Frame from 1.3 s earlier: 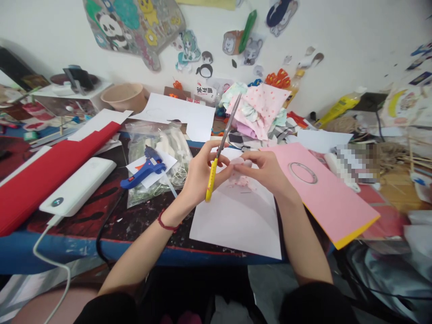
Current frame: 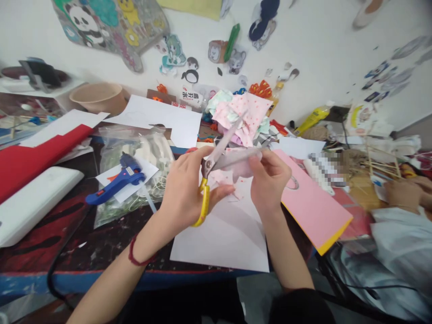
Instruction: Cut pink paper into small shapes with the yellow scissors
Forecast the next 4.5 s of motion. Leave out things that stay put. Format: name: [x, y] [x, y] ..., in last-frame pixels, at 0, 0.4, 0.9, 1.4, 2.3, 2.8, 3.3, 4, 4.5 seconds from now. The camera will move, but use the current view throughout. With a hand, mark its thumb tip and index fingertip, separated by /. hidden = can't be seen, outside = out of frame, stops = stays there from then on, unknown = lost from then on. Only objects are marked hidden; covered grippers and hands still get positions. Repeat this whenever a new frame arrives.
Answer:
scissors with yellow and red handles: [208, 166] [217, 175] [218, 175] [219, 175] [219, 177] [219, 178] [220, 180] [220, 181] [206, 170]
pale pink flower-shaped paper cutout: [244, 162] [249, 165] [248, 164] [249, 164] [249, 164] [252, 163] [253, 163] [254, 165] [247, 175]
left hand: [233, 183]/[215, 155] [230, 181]/[220, 162] [231, 181]/[220, 166] [231, 181]/[221, 169] [230, 184]/[222, 172] [228, 182]/[220, 175] [228, 183]/[220, 178] [229, 185]/[219, 182] [225, 175]/[218, 166]
right hand: [248, 154]/[249, 155] [245, 160]/[245, 163] [241, 163]/[242, 161] [240, 162]/[242, 160] [243, 164]/[243, 164] [246, 164]/[246, 162] [247, 165]/[247, 163] [248, 167]/[250, 166] [241, 170]/[243, 173]

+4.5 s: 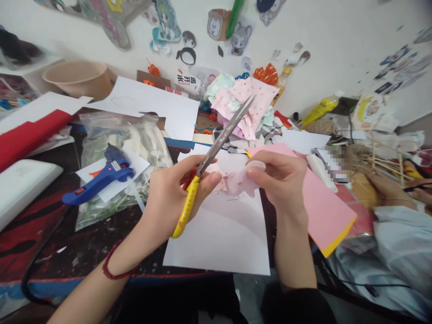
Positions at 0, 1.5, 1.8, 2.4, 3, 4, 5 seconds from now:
pale pink flower-shaped paper cutout: [251, 175] [250, 14] hidden hidden hidden hidden hidden
right hand: [245, 168]/[246, 172] [238, 48]/[246, 69] outside/[256, 17] [238, 50]/[255, 54] unknown

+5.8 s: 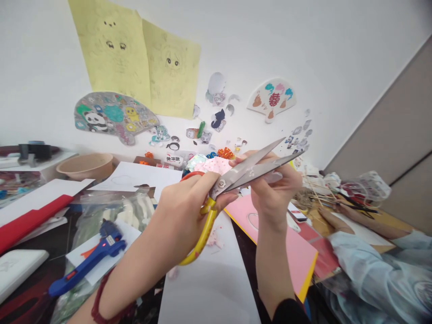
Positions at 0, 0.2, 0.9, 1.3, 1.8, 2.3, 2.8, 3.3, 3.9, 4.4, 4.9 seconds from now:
scissors with yellow and red handles: [220, 185] [219, 185] [222, 188] [202, 172] [182, 162] [168, 161] [157, 160] [195, 163] [212, 174] stops
pale pink flower-shaped paper cutout: [263, 175] [264, 174] [264, 176] [254, 175] [225, 168] [223, 171] [217, 170] [244, 167] [253, 170] stops
left hand: [231, 193]/[212, 202] [230, 191]/[211, 202] [236, 197]/[207, 209] [222, 173]/[215, 177] [218, 172]/[204, 162] [210, 165]/[192, 156] [203, 162]/[182, 156] [227, 181]/[206, 157] [227, 180]/[218, 169] [229, 182]/[218, 173] [230, 183]/[218, 174]
right hand: [245, 173]/[247, 174] [245, 175]/[249, 173] [249, 179]/[254, 174] [240, 172]/[243, 176] [214, 165]/[218, 172] [213, 167]/[218, 175] [205, 171]/[209, 172] [230, 155]/[234, 170] [231, 161]/[232, 152] [231, 162]/[234, 152] [231, 163]/[236, 152]

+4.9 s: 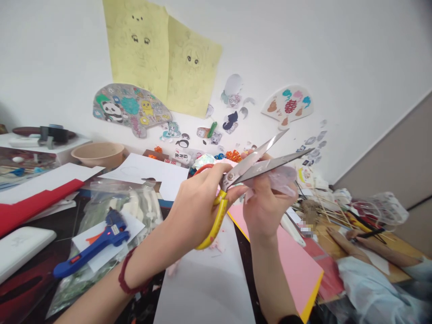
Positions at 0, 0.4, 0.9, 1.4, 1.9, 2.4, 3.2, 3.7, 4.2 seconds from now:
scissors with yellow and red handles: [229, 178] [230, 180] [230, 182] [231, 182] [231, 183] [213, 168] [229, 181] [231, 184] [233, 185]
pale pink flower-shaped paper cutout: [274, 177] [277, 180] [283, 179] [287, 179] [290, 179] [280, 174] [283, 182] [286, 182] [289, 183]
left hand: [247, 188]/[233, 176] [247, 188]/[232, 182] [245, 190]/[225, 195] [245, 191]/[222, 199] [242, 193]/[219, 202] [234, 177]/[225, 165] [246, 192]/[232, 181] [246, 195]/[234, 183] [252, 198]/[234, 181]
right hand: [251, 166]/[257, 156] [255, 168]/[261, 157] [256, 167]/[260, 159] [260, 169]/[264, 163] [261, 170]/[264, 174] [254, 169]/[252, 172] [249, 176]/[254, 168] [253, 178]/[260, 170] [255, 177]/[262, 167]

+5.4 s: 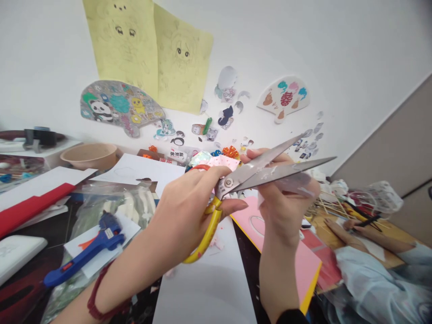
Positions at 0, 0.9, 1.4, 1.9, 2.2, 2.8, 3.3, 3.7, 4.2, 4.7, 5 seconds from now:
scissors with yellow and red handles: [227, 184] [230, 185] [230, 186] [233, 189] [232, 191] [206, 167] [180, 154] [151, 142] [166, 147] [160, 145] [179, 152]
pale pink flower-shaped paper cutout: [286, 180] [290, 183] [293, 184] [299, 186] [301, 186] [274, 175] [230, 182] [231, 177] [226, 178] [220, 170] [212, 173]
left hand: [251, 202]/[228, 179] [256, 208]/[235, 171] [249, 208]/[231, 176] [249, 210]/[231, 182] [249, 214]/[228, 189] [232, 180]/[223, 167] [220, 174]/[204, 153] [199, 158]/[183, 144] [212, 168]/[196, 152] [203, 159]/[188, 149] [211, 169]/[196, 155]
right hand: [249, 175]/[258, 171] [254, 180]/[258, 175] [255, 183]/[261, 177] [260, 184]/[267, 182] [262, 186]/[267, 179] [245, 173]/[246, 173] [210, 180]/[221, 195] [212, 176]/[222, 191] [214, 169]/[216, 177] [220, 162]/[218, 162] [210, 163]/[205, 166]

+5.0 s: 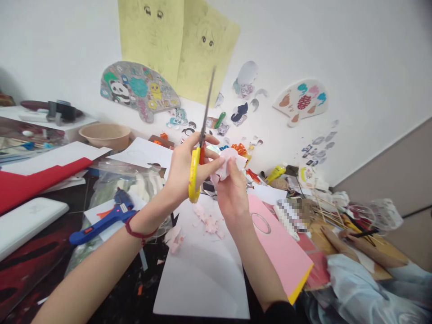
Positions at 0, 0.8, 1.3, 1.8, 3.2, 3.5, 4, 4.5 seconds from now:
scissors with yellow and red handles: [202, 140] [193, 134] [207, 146] [234, 168] [239, 171] [240, 172] [241, 173] [216, 153]
pale pink flower-shaped paper cutout: [229, 165] [231, 157] [260, 159] [286, 162] [294, 167] [296, 168] [298, 166] [286, 161]
left hand: [230, 160]/[217, 146] [220, 156]/[211, 140] [239, 164]/[222, 146] [246, 178]/[238, 163] [247, 180]/[239, 176] [250, 180]/[237, 179] [254, 183]/[233, 184] [241, 160]/[234, 148]
right hand: [229, 155]/[222, 157] [222, 159]/[223, 155] [242, 156]/[243, 159] [260, 159]/[265, 157] [262, 160]/[271, 162] [263, 162]/[272, 162] [269, 163]/[276, 162] [264, 161]/[264, 168]

